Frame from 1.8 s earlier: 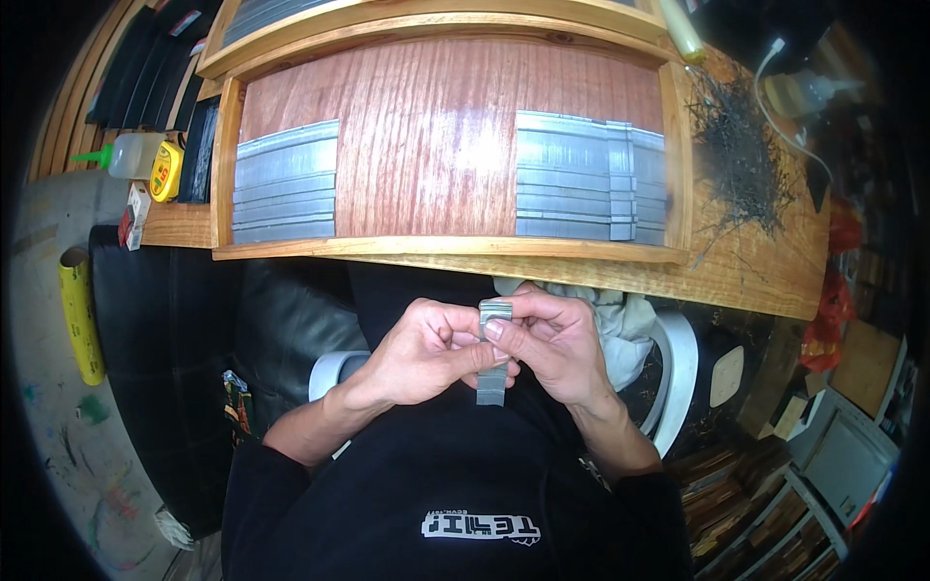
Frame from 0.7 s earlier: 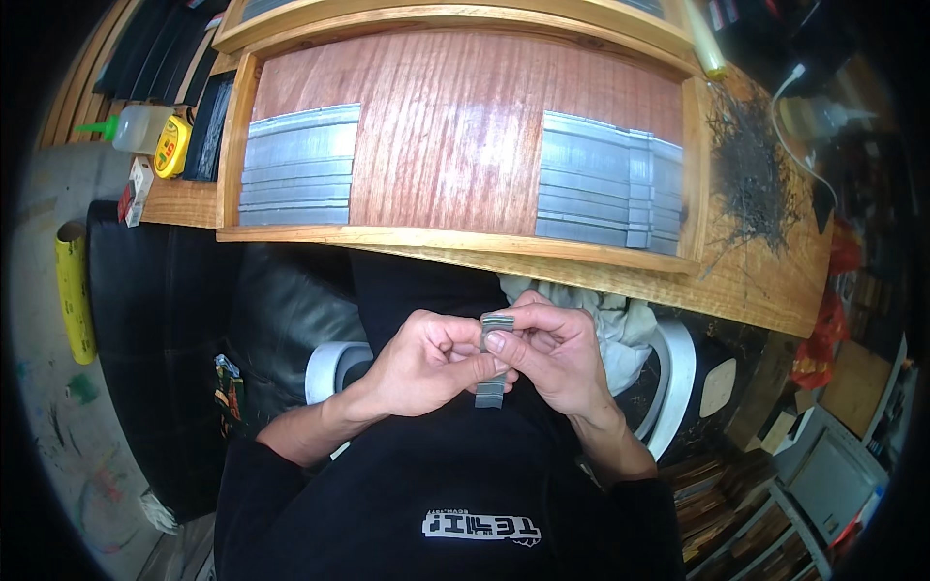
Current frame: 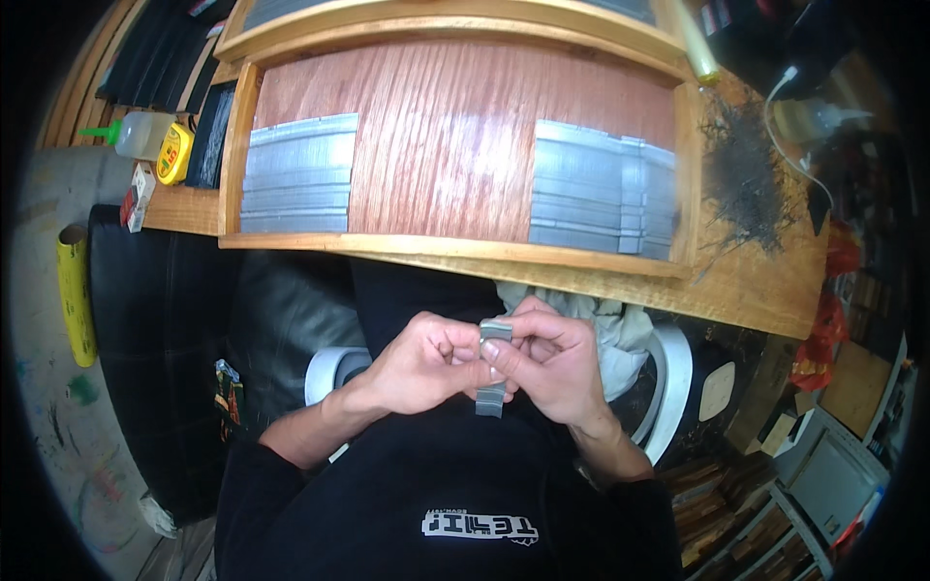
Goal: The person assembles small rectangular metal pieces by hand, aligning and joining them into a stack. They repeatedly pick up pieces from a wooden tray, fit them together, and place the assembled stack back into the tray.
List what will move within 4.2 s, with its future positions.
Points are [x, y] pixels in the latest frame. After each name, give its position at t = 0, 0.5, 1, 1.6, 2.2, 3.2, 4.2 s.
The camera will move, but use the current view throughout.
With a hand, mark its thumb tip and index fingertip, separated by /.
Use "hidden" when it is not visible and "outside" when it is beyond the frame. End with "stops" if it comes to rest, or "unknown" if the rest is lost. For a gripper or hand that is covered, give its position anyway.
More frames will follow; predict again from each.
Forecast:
grey metal nail strip: [493, 367] [528, 286] [579, 149] [587, 68] [592, 37] [640, 68] [647, 80]
grey metal nail strip: hidden hidden hidden [628, 57] [650, 4] [637, 13] [646, 3]
left hand: [502, 368]/[510, 371] [548, 299]/[564, 165] [603, 151]/[616, 140] [614, 64]/[618, 71] [599, 62]/[582, 70] [625, 86]/[626, 74] [607, 75]/[615, 73]
right hand: [488, 351]/[482, 331] [549, 298]/[541, 258] [617, 107]/[605, 82] [622, 26]/[612, 18] outside outside outside

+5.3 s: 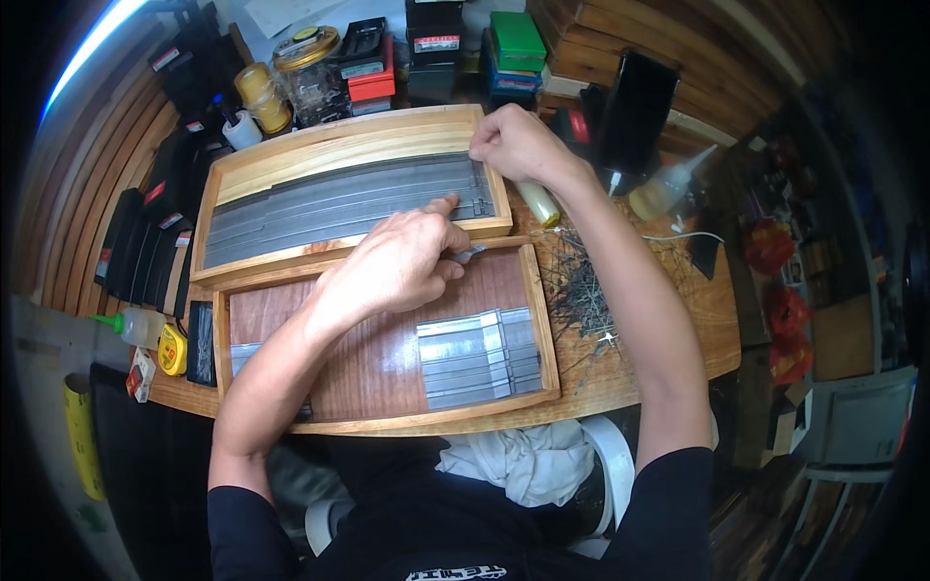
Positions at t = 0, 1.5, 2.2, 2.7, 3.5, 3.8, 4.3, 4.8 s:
grey metal nail strip: [466, 256] [423, 213] [430, 171] [413, 137] [442, 200] [445, 194] [437, 184] [434, 181]
narrow grey metal nail strip: hidden hidden hidden [449, 152] [461, 182] stops
left hand: [447, 272]/[448, 264] [439, 201]/[440, 201] [439, 184]/[442, 185] [429, 162]/[434, 165] [445, 220]/[432, 218] [448, 216]/[429, 219] [441, 209]/[424, 215] [432, 205]/[416, 210]
right hand: [477, 152]/[478, 149] [440, 147]/[439, 153] [431, 138]/[434, 121] [444, 106]/[446, 102] [454, 151]/[454, 153] [458, 153]/[452, 151] [476, 190]/[469, 170] [465, 218]/[462, 176]

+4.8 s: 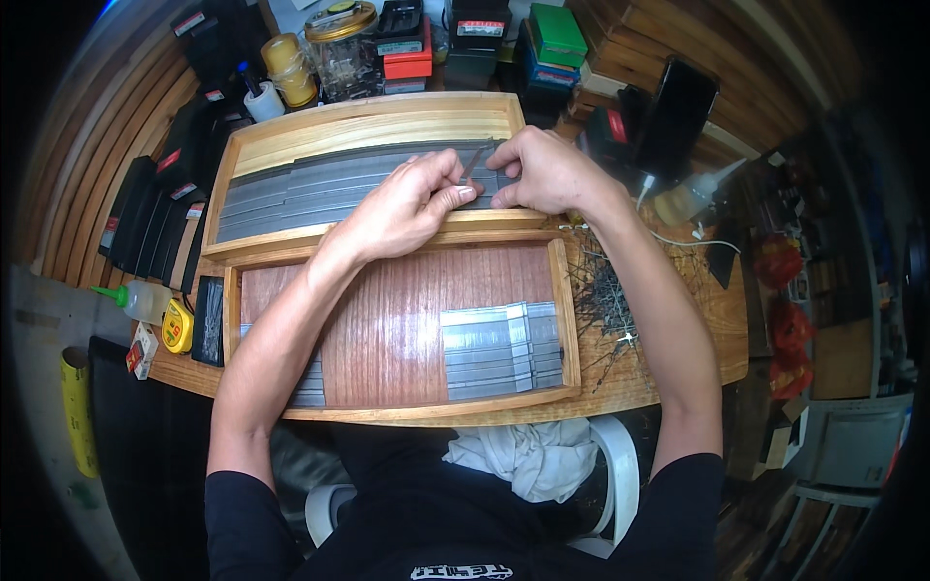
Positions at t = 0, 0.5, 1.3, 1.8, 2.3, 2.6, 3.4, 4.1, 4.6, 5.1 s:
grey metal nail strip: [469, 167] [470, 165] [480, 172] [474, 165] [478, 167] [482, 177] stops
narrow grey metal nail strip: [494, 170] [494, 172] [496, 175] [494, 173] [495, 173] [495, 173] [494, 170] [511, 127] [504, 153] [502, 152]
left hand: [466, 191]/[449, 195] [471, 193]/[452, 197] [478, 196]/[457, 201] [477, 191]/[456, 197] [473, 192]/[452, 198] [478, 200]/[460, 201] [478, 201]/[482, 190] [479, 203]/[483, 188] [477, 200]/[452, 201] [472, 200]/[450, 202]
right hand: [497, 207]/[495, 165] [500, 205]/[502, 164] [502, 204]/[499, 168] [502, 206]/[500, 168] [508, 164]/[502, 148] [499, 155]/[510, 159] [493, 156]/[503, 161] [509, 125]/[513, 131] [508, 187]/[504, 165] [501, 210]/[500, 162]

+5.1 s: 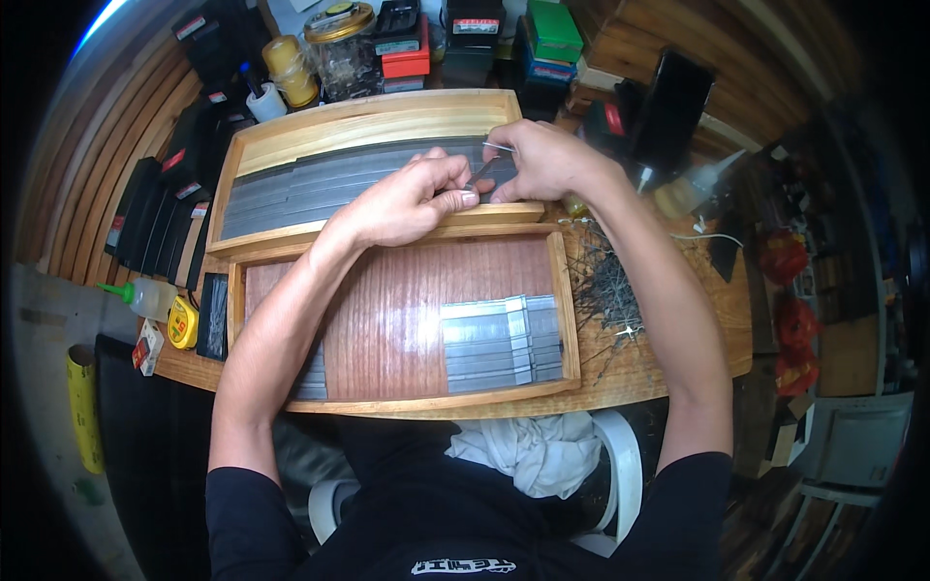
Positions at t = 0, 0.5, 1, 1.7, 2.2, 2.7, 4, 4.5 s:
grey metal nail strip: [478, 174] [470, 166] [476, 174] [469, 157] [485, 193] [476, 201] hidden hidden
narrow grey metal nail strip: [500, 147] [499, 145] [500, 149] hidden hidden [494, 111] [527, 82] [482, 96]
left hand: [470, 194]/[449, 197] [464, 189]/[447, 196] [473, 199]/[449, 200] [465, 176]/[449, 182] [481, 207]/[462, 205] [480, 210]/[468, 207] [470, 193]/[456, 193] [453, 192]/[445, 195]
right hand: [500, 205]/[499, 157] [500, 206]/[505, 164] [500, 202]/[496, 159] [503, 200]/[502, 158] [495, 139]/[495, 129] [491, 146]/[490, 132] [512, 114]/[516, 113] [472, 120]/[477, 120]

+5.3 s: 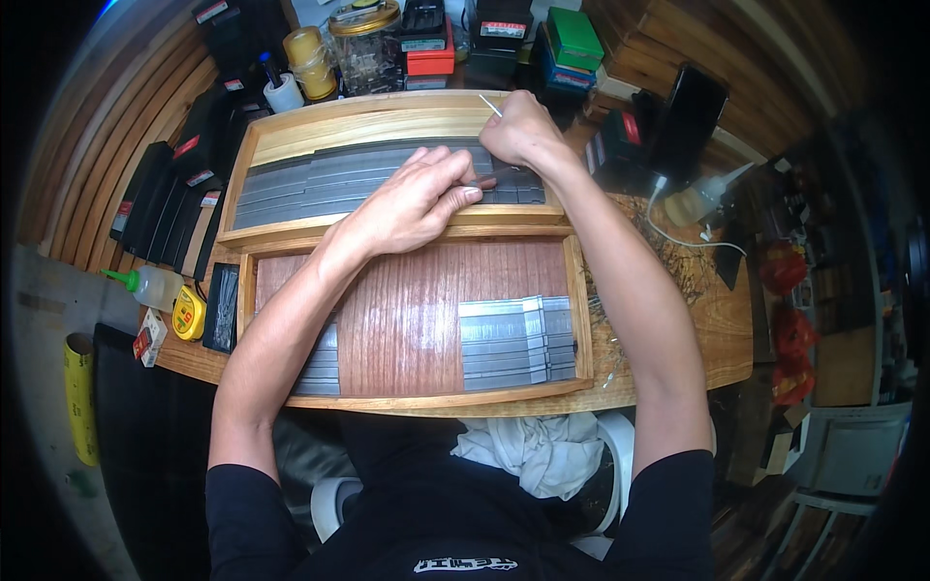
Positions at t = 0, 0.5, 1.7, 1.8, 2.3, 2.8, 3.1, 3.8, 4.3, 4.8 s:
grey metal nail strip: [491, 177] [482, 195] [498, 173] [495, 168] [498, 173] [504, 177] [491, 149] [446, 119] [454, 122] [465, 133]
narrow grey metal nail strip: [493, 107] [507, 104] [534, 153] [531, 155] [519, 145] [525, 149] [537, 153] [497, 162] [489, 171] [492, 149]
left hand: [479, 194]/[461, 194] [481, 201]/[480, 192] [477, 192]/[455, 196] [478, 188]/[456, 194] [480, 192]/[459, 197] [492, 194]/[475, 196] [482, 169]/[467, 178] [451, 139]/[445, 151] [454, 146]/[450, 158] [460, 156]/[454, 167]
right hand: [490, 137]/[499, 125] [507, 124]/[511, 125] [542, 205]/[545, 166] [541, 206]/[541, 167] [527, 201]/[520, 161] [535, 207]/[525, 164] [544, 207]/[542, 165] [501, 180]/[498, 170] [494, 206]/[495, 166] [492, 208]/[496, 162]

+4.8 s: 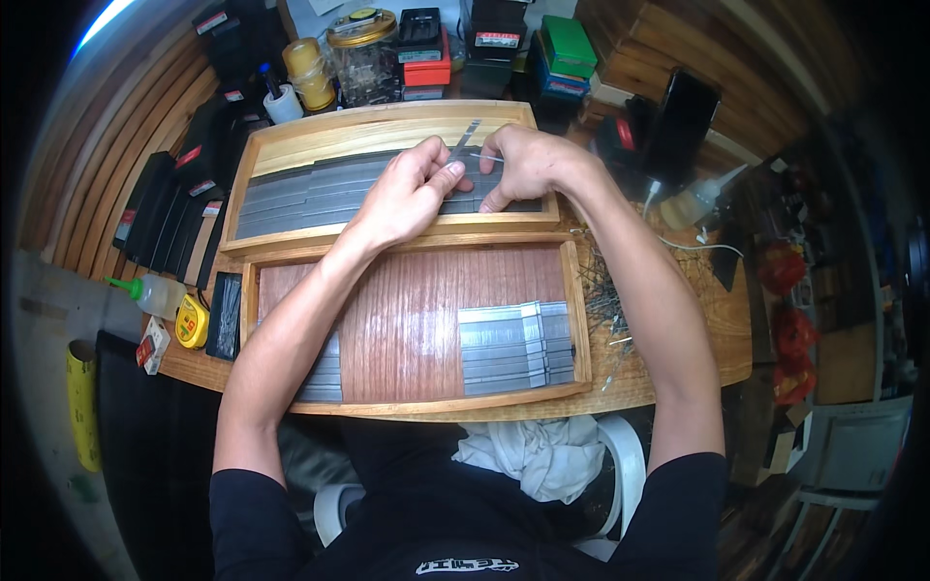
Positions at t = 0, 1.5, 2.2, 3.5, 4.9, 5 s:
grey metal nail strip: [462, 142] [469, 144] [491, 177] [494, 205] [468, 188] [472, 185]
narrow grey metal nail strip: [488, 158] [498, 161] [545, 157] [516, 198] [521, 150] [519, 149]
left hand: [457, 165]/[452, 176] [463, 167]/[454, 179] [478, 196]/[462, 200] [482, 218]/[474, 210] [450, 204]/[433, 210] [453, 202]/[435, 209]
right hand: [489, 216]/[493, 171] [489, 217]/[495, 173] [539, 188]/[547, 163] [493, 204]/[489, 170] [521, 199]/[523, 168] [519, 196]/[522, 166]

